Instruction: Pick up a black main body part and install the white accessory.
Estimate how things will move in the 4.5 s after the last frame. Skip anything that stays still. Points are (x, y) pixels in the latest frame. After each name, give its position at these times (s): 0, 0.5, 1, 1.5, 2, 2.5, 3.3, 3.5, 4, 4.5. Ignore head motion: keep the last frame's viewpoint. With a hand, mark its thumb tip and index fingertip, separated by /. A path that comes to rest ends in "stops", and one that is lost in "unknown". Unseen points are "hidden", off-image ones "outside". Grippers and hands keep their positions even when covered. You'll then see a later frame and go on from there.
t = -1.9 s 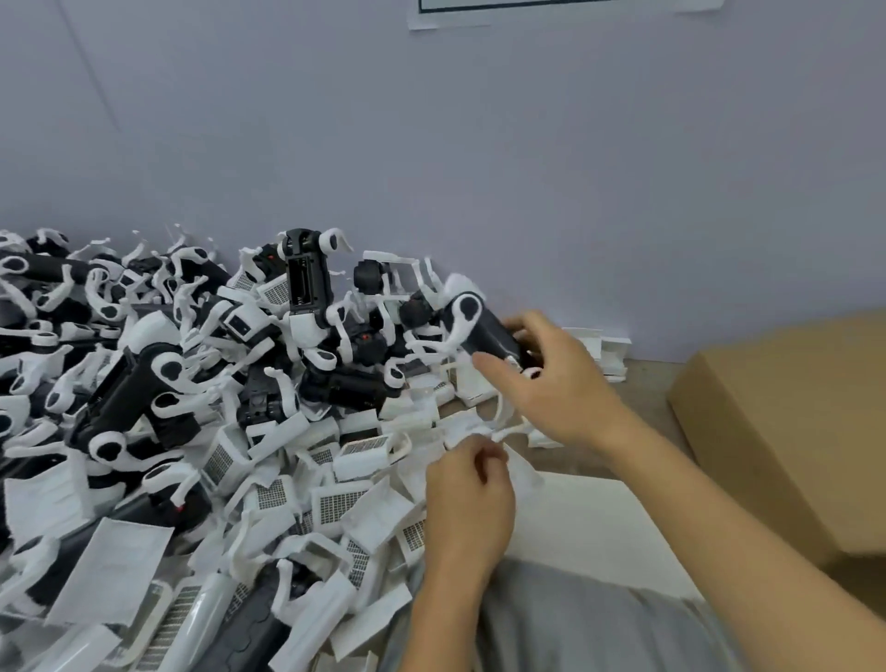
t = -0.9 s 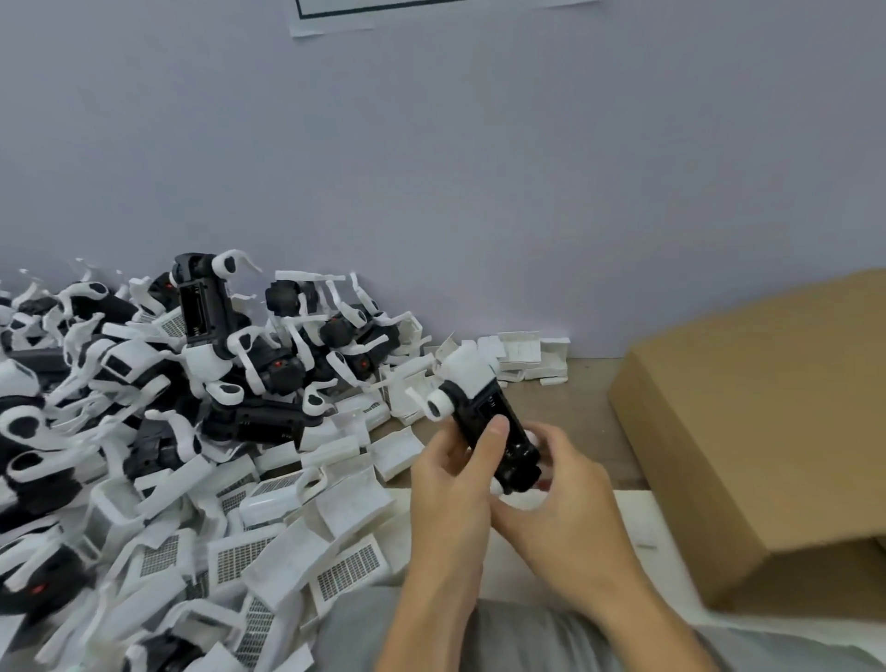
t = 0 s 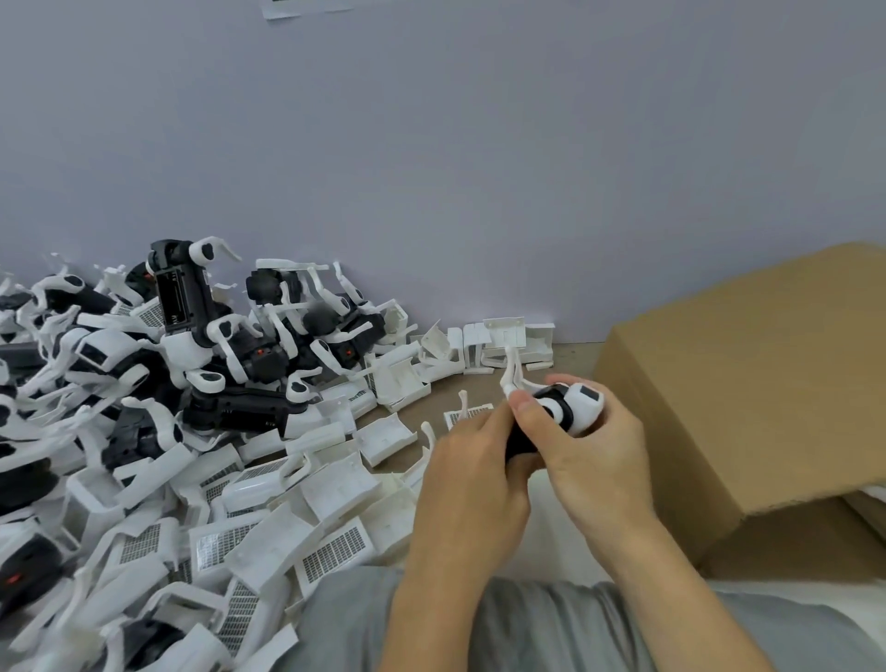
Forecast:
black robot dog body with white legs: (543, 418) (400, 421) (449, 400) (443, 407) (446, 404) (443, 406) (355, 412) (385, 413) (353, 435) (368, 423)
white grille cover: (468, 417) (468, 417) (468, 417) (468, 417) (468, 417) (468, 417) (452, 416) (450, 404) (493, 409) (528, 413)
left hand: (528, 446)/(548, 414) (383, 392)/(429, 388) (428, 389)/(472, 393) (428, 394)/(463, 400) (435, 391)/(460, 386) (430, 392)/(452, 389) (374, 375)/(393, 395) (374, 377)/(409, 401) (326, 386)/(397, 392) (335, 373)/(404, 376)
right hand: (510, 398)/(540, 382) (531, 439)/(503, 428) (457, 423)/(441, 444) (457, 453)/(433, 418) (457, 448)/(431, 426) (450, 460)/(430, 435) (458, 441)/(459, 434) (460, 415)/(456, 404) (518, 424)/(505, 400) (534, 413)/(546, 395)

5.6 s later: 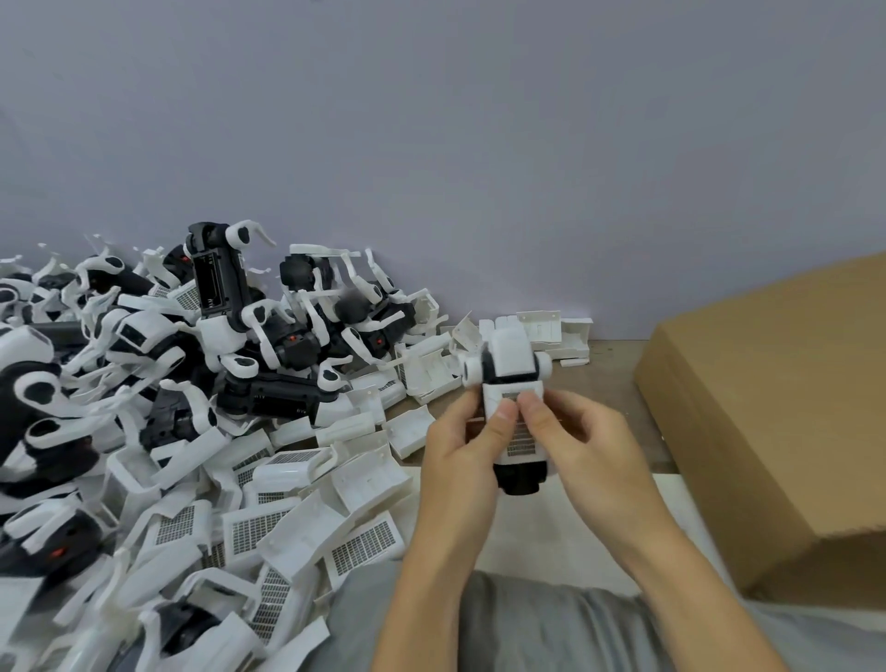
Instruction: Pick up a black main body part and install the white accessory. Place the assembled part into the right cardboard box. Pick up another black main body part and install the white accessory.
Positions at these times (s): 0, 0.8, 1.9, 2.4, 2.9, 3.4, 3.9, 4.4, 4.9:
black robot dog body with white legs: (514, 413) (504, 407) (543, 425) (526, 417) (817, 253) hidden hidden hidden hidden
white grille cover: (515, 423) (504, 402) (558, 404) (527, 401) hidden hidden hidden hidden hidden
black robot dog body with white legs: (386, 327) (386, 327) (386, 327) (386, 327) (386, 327) (386, 327) (371, 321) (440, 265) (471, 397)
left hand: (504, 403)/(523, 386) (499, 398)/(519, 394) (455, 372)/(497, 364) (461, 375)/(481, 368) (433, 386)/(456, 378) (463, 412)/(485, 410) (459, 431)/(487, 424) (455, 431)/(484, 420) (435, 373)/(499, 387)
right hand: (524, 393)/(501, 393) (518, 400)/(496, 389) (574, 413)/(520, 446) (545, 421)/(527, 413) (792, 283)/(775, 294) (680, 314)/(655, 313) (360, 328)/(385, 336) (471, 256)/(465, 283) (521, 415)/(497, 398)

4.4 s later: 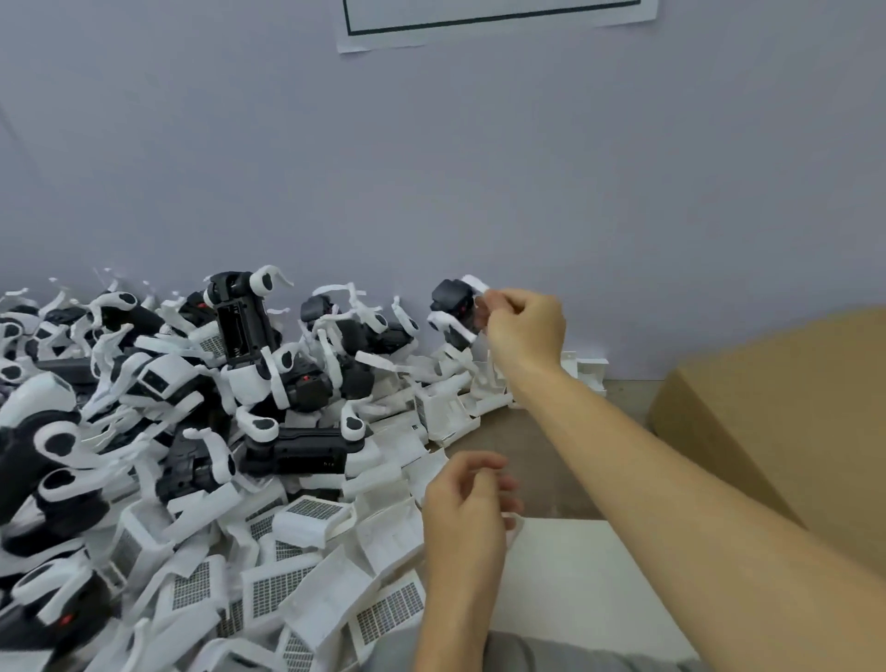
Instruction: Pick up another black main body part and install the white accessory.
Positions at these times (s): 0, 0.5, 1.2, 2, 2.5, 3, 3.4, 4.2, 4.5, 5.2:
black robot dog body with white legs: (460, 308) (502, 446) (547, 449) (540, 449) (584, 461) (555, 447) (481, 473) (501, 443) stops
left hand: (480, 480)/(511, 469) (465, 422)/(526, 435) (538, 443)/(534, 430) (537, 452)/(544, 428) (574, 489)/(595, 453) (541, 458)/(555, 445) (477, 426)/(499, 436) (473, 433)/(504, 438) (472, 432)/(511, 438) (475, 431)/(511, 443)
right hand: (492, 301)/(486, 326) (553, 466)/(531, 450) (520, 508)/(529, 456) (507, 513)/(512, 475) (551, 450)/(579, 418) (559, 442)/(564, 387) (598, 450)/(567, 452) (533, 487)/(503, 485) (535, 494)/(508, 496) (536, 493)/(508, 497)

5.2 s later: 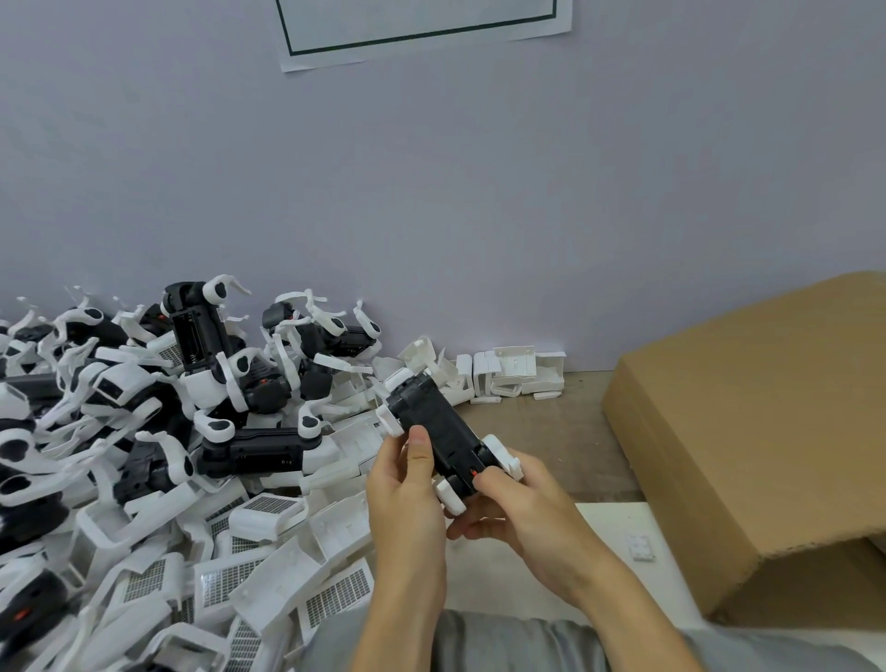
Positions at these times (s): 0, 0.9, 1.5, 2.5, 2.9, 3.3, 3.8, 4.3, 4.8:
black robot dog body with white legs: (440, 434) (441, 451) (444, 454) (475, 452) (470, 439) (461, 447) (479, 455) (482, 456) (489, 449)
white grille cover: hidden hidden (520, 344) (497, 434) (482, 446) (467, 446) (480, 464) (485, 461) (492, 453)
left hand: (417, 421)/(450, 431) (426, 424)/(432, 443) (484, 428)/(479, 444) (468, 436)/(493, 420) (473, 431)/(484, 412) (448, 423)/(467, 413) (462, 427)/(491, 431) (465, 425)/(495, 433) (480, 436)/(498, 427)
right hand: (471, 475)/(445, 481) (523, 359)/(522, 346) (527, 348)/(533, 348) (480, 440)/(498, 391) (458, 447)/(483, 406) (485, 432)/(479, 424) (486, 429)/(466, 437) (486, 424)/(459, 448) (495, 423)/(469, 443)

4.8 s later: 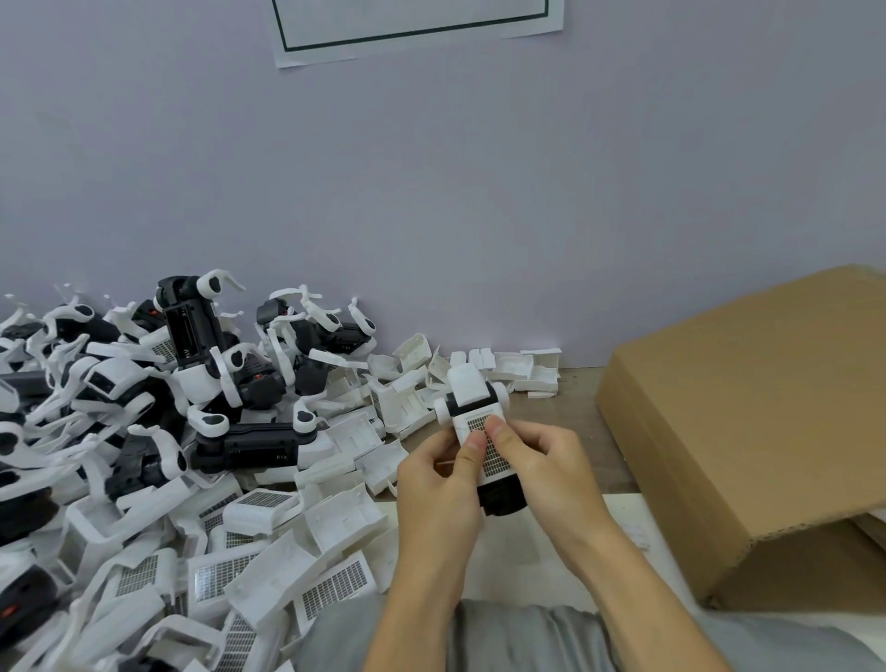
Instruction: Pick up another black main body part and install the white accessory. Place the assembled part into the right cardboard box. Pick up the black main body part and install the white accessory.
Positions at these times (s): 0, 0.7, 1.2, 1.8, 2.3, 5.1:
black robot dog body with white legs: (485, 441) (464, 416) (508, 410) (490, 408) (460, 424) hidden
white grille cover: (487, 445) (466, 410) (516, 391) (492, 397) (465, 413) hidden
black robot dog body with white legs: (256, 385) (256, 385) (256, 385) (256, 385) (256, 385) (417, 330)
left hand: (476, 428)/(494, 419) (471, 430)/(478, 423) (413, 404)/(431, 404) (426, 404)/(442, 403) (395, 408)/(415, 406) (442, 449)/(463, 447)
right hand: (490, 414)/(465, 435) (480, 412)/(492, 404) (546, 395)/(527, 411) (538, 432)/(511, 393) (487, 445)/(463, 386) (472, 320)/(448, 326)

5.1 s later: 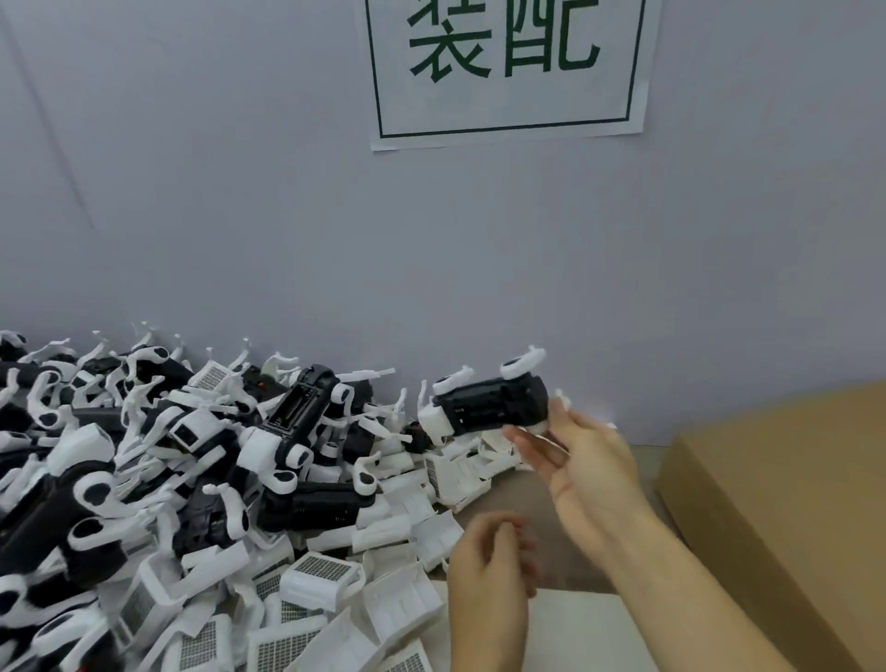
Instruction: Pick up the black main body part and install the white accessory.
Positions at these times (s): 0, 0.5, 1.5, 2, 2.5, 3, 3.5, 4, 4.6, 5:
black robot dog body with white legs: (487, 405) (522, 516) (553, 517) (560, 516) (593, 525) (505, 560) (510, 533) (514, 535) stops
left hand: (501, 529)/(526, 531) (516, 500)/(535, 515) (552, 512)/(547, 493) (546, 530)/(569, 523) (553, 542)/(580, 509) (483, 503)/(499, 504) (473, 501)/(486, 485) (473, 507)/(515, 501) (475, 506)/(512, 527) (473, 507)/(526, 534)
right hand: (545, 401)/(520, 405) (540, 554)/(523, 552) (534, 579)/(536, 528) (545, 534)/(566, 454) (558, 506)/(584, 464) (597, 517)/(577, 502) (545, 582)/(506, 546) (519, 569)/(505, 544) (516, 560)/(501, 540) (531, 587)/(497, 546)

